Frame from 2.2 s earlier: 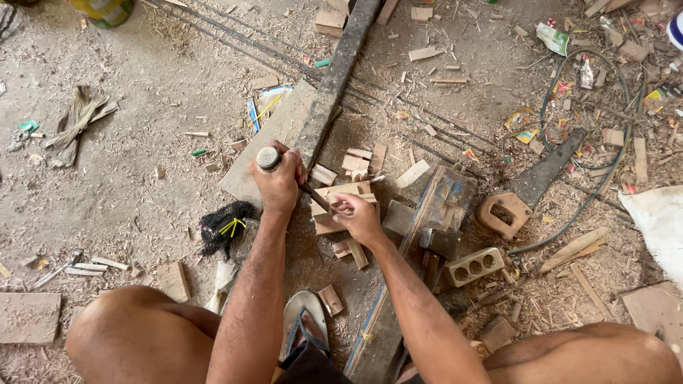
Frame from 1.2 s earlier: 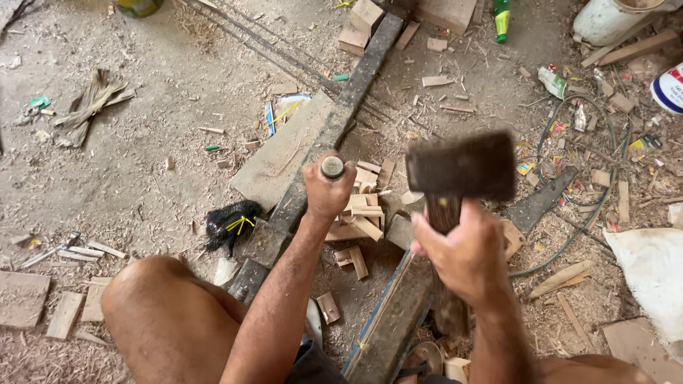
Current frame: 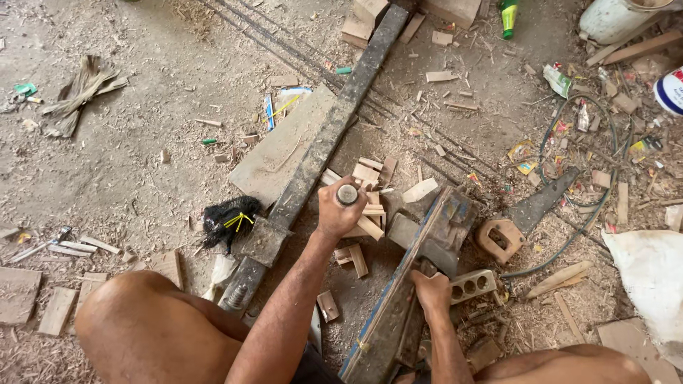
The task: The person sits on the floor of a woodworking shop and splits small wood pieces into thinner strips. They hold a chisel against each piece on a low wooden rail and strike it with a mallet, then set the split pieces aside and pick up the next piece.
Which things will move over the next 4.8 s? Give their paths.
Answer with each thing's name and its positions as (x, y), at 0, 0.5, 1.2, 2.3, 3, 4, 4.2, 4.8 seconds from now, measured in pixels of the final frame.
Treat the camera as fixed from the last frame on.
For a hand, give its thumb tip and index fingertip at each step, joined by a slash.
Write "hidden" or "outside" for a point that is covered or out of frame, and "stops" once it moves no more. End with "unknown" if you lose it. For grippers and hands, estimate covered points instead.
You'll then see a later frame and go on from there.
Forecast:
wooden-handled chisel: (347, 196) (347, 196) (356, 193) (308, 192) (317, 181) (336, 177) (331, 190) (342, 200)
dark mallet with wooden handle: (425, 286) (434, 277) (434, 277) (421, 285) (422, 286) (383, 175) (361, 191) (433, 293)
left hand: (364, 191)/(357, 197) (369, 187)/(362, 198) (373, 184)/(361, 196) (316, 165)/(313, 180) (336, 165)/(334, 179) (359, 173)/(353, 176) (358, 180)/(354, 180) (359, 187)/(351, 196)
right hand: (412, 272)/(417, 285) (353, 216)/(351, 206) (396, 217)/(399, 208) (410, 273)/(444, 271) (410, 273)/(418, 283) (371, 201)/(376, 201) (357, 204)/(362, 202) (422, 272)/(428, 283)

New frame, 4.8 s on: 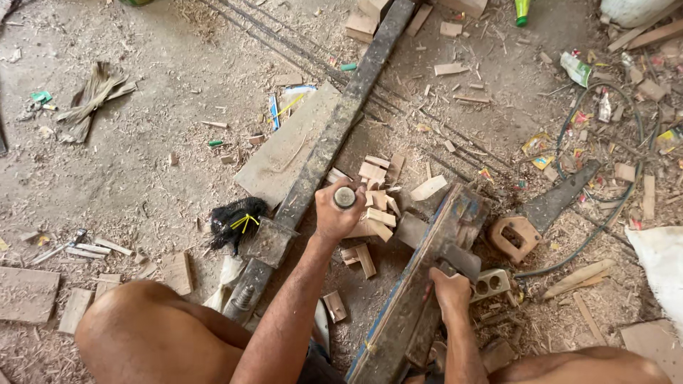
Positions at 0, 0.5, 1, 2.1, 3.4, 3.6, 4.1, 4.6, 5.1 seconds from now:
wooden-handled chisel: (345, 199) (344, 196) (348, 189) (317, 196) (331, 172) (338, 178) (335, 185) (342, 189) (347, 201)
dark mallet with wooden handle: (441, 293) (441, 279) (441, 279) (441, 279) (440, 292) (450, 262) (366, 199) (371, 200) (381, 211)
small wood piece: hidden hidden (366, 215) (362, 217) (345, 222) hidden hidden hidden hidden
left hand: (362, 186)/(354, 195) (364, 186)/(359, 194) (364, 178)/(360, 190) (329, 172)/(326, 184) (354, 163)/(349, 178) (357, 165)/(353, 179) (368, 174)/(368, 176) (366, 179)/(368, 180) (369, 187)/(367, 181)
right hand: (431, 271)/(437, 282) (345, 213)/(344, 214) (365, 212)/(363, 211) (370, 214)/(369, 205) (427, 264)/(426, 269) (426, 255)/(428, 252) (371, 223)/(372, 214) (368, 223)/(374, 214) (378, 238)/(382, 235)

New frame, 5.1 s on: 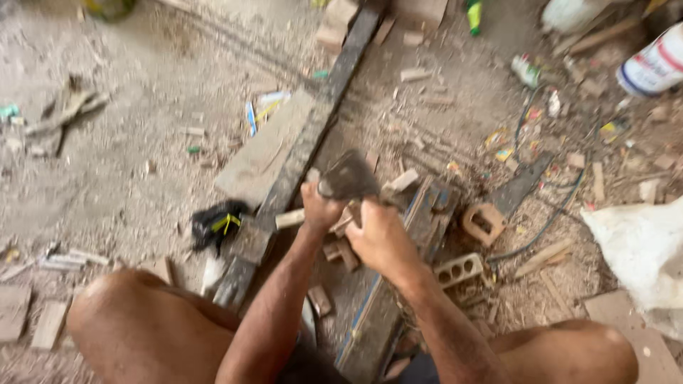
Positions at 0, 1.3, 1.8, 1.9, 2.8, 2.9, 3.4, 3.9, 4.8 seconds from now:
wooden-handled chisel: (324, 192) (266, 184) (293, 194) (296, 193) (312, 177) (321, 176) (335, 166) (334, 179) (264, 181)
dark mallet with wooden handle: (355, 196) (418, 264) (418, 264) (418, 264) (418, 264) (418, 264) (419, 272) (425, 194) (404, 284)
left hand: (344, 178)/(342, 172) (272, 163)/(270, 177) (296, 170)/(293, 183) (300, 171)/(296, 184) (337, 166)/(333, 181) (339, 165)/(337, 179) (350, 160)/(343, 172) (346, 173)/(340, 186) (287, 162)/(287, 176)
right hand: (354, 224)/(358, 221) (328, 222)/(329, 210) (328, 225)/(330, 208) (328, 224)/(330, 209) (349, 218)/(351, 204) (376, 223)/(378, 213) (408, 258)/(418, 266) (401, 217)/(411, 201) (404, 261)/(421, 266)

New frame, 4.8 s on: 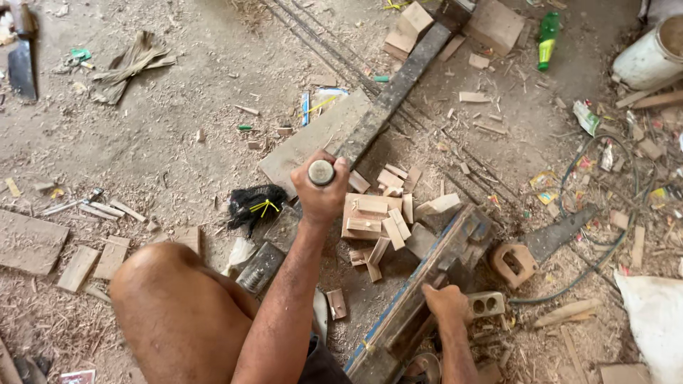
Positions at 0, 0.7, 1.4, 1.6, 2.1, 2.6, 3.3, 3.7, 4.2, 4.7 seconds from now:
wooden-handled chisel: (322, 176) (331, 186) (370, 182) (383, 182) (390, 177) (390, 178) (383, 190) (376, 195) (371, 187) (480, 245)
dark mallet with wooden handle: (429, 307) (445, 294) (445, 294) (445, 294) (445, 294) (441, 298) (423, 194) (408, 200) (405, 297) (405, 309)
small wood piece: (364, 224) (365, 219) (370, 228) (374, 231) (378, 228) hidden hidden hidden hidden hidden
left hand: (349, 162)/(346, 176) (346, 166)/(345, 177) (388, 173)/(385, 184) (401, 174)/(394, 185) (409, 171)/(400, 182) (408, 173)/(397, 184) (405, 184)/(403, 183) (406, 193)/(402, 182) (402, 184)/(393, 193) (441, 252)/(448, 212)
right hand: (428, 283)/(444, 292) (357, 226)/(366, 206) (360, 227)/(367, 210) (363, 228)/(364, 218) (370, 229)/(374, 217) (426, 284)/(435, 297) (409, 222)/(418, 206) (396, 224)/(408, 202) (391, 281)/(388, 290) (461, 249)/(467, 245)

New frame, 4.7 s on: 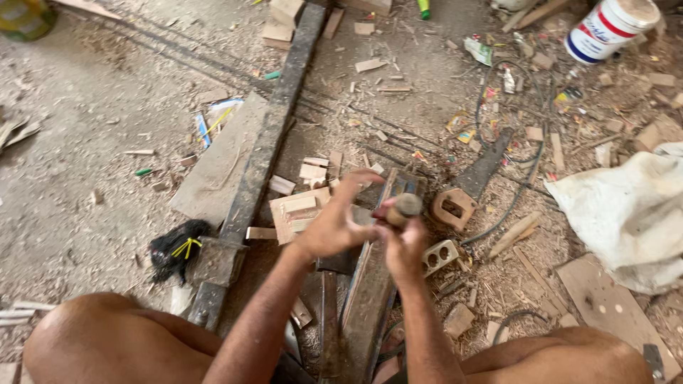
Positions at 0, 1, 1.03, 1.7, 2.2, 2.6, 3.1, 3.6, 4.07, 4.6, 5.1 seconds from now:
wooden-handled chisel: (395, 210) (479, 251) (476, 251) (433, 241) (361, 245) (390, 240) (430, 234) (424, 234) (422, 237) (439, 245) (430, 242)
left hand: (363, 230)/(357, 189) (375, 246)/(378, 235) (376, 247)/(380, 237) (384, 257)/(384, 250) (379, 260)/(380, 254) (381, 261)/(382, 256) (380, 256)/(386, 250) (385, 252)/(388, 248) (383, 251)/(386, 246) (384, 257)/(387, 249) (383, 260)/(384, 254)
right hand: (379, 221)/(383, 214) (483, 228)/(480, 236) (479, 228)/(476, 235) (420, 223)/(418, 231) (336, 232)/(352, 239) (376, 227)/(383, 229) (421, 216)/(418, 223) (418, 218)/(416, 224) (422, 214)/(416, 223) (433, 225)/(429, 231) (424, 222)/(420, 232)

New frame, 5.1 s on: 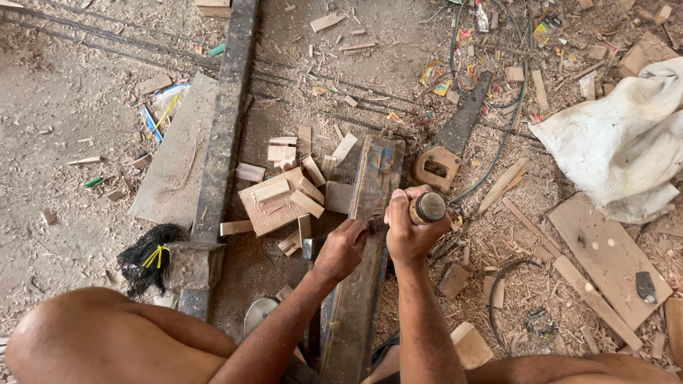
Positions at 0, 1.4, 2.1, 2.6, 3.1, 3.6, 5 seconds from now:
wooden-handled chisel: (409, 214) (319, 222) (400, 217) (386, 186) (390, 211) (393, 210) (407, 223)
left hand: (366, 236)/(366, 230) (361, 236)/(361, 229) (356, 231)/(356, 226) (362, 233)/(362, 227) (359, 231)/(360, 230) (367, 239)/(370, 235) (366, 248)/(366, 245)
right hand: (400, 193)/(396, 206) (306, 205)/(315, 211) (384, 198)/(379, 206) (371, 174)/(370, 184) (379, 191)/(374, 200) (382, 191)/(378, 198) (387, 198)/(384, 209)

